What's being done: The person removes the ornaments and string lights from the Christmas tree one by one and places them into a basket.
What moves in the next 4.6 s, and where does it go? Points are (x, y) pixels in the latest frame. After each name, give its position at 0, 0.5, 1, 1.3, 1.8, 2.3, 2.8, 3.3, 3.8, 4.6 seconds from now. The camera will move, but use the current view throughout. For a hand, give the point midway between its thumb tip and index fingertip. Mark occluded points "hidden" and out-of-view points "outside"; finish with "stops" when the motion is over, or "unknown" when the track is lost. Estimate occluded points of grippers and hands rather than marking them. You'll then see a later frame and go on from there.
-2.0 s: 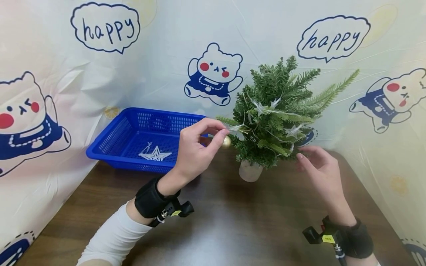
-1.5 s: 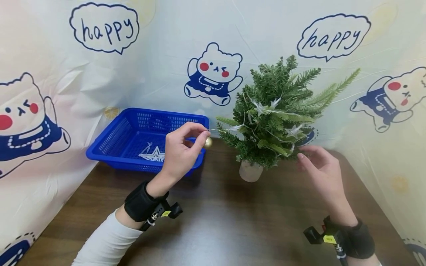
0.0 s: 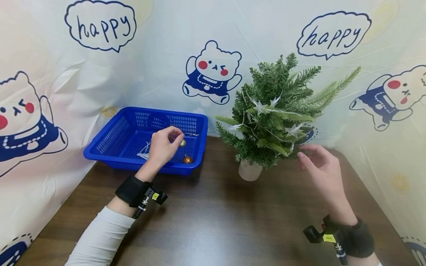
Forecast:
pale gold ball ornament: (182, 143) (181, 146) (180, 152) (181, 155) hidden hidden hidden hidden hidden hidden
left hand: (177, 134) (177, 139) (177, 145) (178, 149) (177, 156) (176, 160) (174, 157) (182, 129) (235, 87) (278, 99)

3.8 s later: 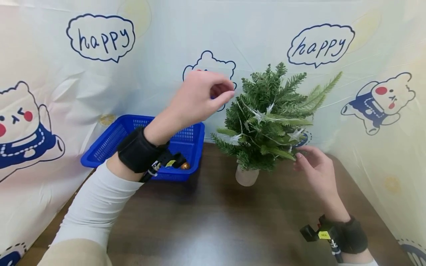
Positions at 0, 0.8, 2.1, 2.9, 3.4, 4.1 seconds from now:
left hand: (228, 93) (269, 105) (264, 82) (272, 74) (268, 70) (273, 69)
right hand: (292, 151) (292, 152) (276, 170) (258, 177) (324, 149) (303, 158)

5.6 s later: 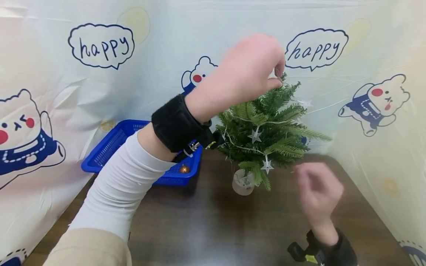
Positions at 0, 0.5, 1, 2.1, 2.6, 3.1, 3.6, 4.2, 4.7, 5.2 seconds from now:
star string lights: (258, 131) (257, 133) (250, 131) (261, 128) (266, 129) (271, 131) (267, 133) (261, 134) stops
left hand: (274, 82) (275, 80) (273, 69) (268, 86) (272, 106) (266, 102) (258, 105) (250, 115) (249, 115) (253, 112)
right hand: (292, 166) (299, 151) (285, 164) (306, 166) (301, 156) (293, 169) (272, 176) (298, 169) (326, 151) (316, 159)

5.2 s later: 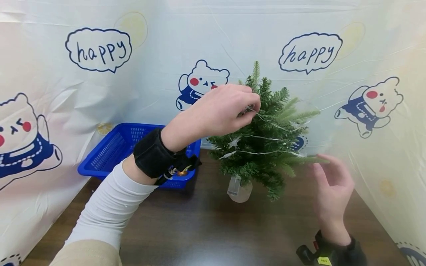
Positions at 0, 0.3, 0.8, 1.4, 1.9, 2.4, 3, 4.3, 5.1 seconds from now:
small Christmas tree: (257, 137) (256, 138) (254, 138) (256, 139) (256, 139) (256, 139) (256, 137) (253, 134) (248, 132)
star string lights: (258, 136) (258, 137) (257, 139) (260, 142) (262, 137) (262, 137) (263, 144) (255, 139) (251, 140)
left hand: (249, 115) (245, 121) (238, 132) (253, 138) (252, 122) (251, 115) (262, 134) (254, 124) (243, 123)
right hand: (312, 160) (304, 169) (284, 180) (274, 181) (325, 155) (309, 154) (305, 166) (284, 180) (262, 181)

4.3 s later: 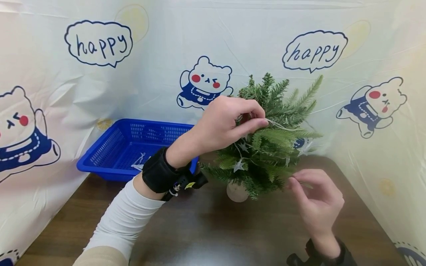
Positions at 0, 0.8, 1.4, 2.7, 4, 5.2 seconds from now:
small Christmas tree: (258, 135) (253, 133) stops
star string lights: (260, 139) (255, 140) (254, 140) (252, 145) (248, 142) (250, 141)
left hand: (258, 124) (247, 122) (242, 126) (236, 132) (236, 123) (238, 127)
right hand: (287, 180) (265, 181) (252, 179) (311, 145) (289, 160) (287, 164)

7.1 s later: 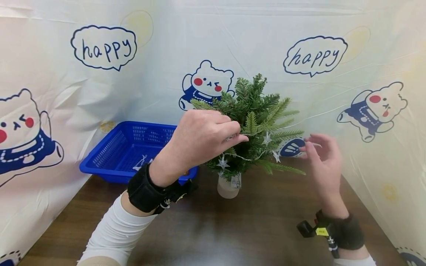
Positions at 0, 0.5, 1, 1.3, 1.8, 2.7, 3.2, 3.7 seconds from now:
star string lights: (245, 141) (245, 141) (246, 139) (243, 137) (240, 136) (235, 135) (238, 135) (240, 135)
left hand: (228, 141) (236, 142) (232, 133) (230, 120) (225, 133) (214, 125) (220, 133) (220, 131)
right hand: (302, 140) (284, 134) (286, 141) (286, 145) (283, 147) (277, 152) (295, 143) (283, 140)

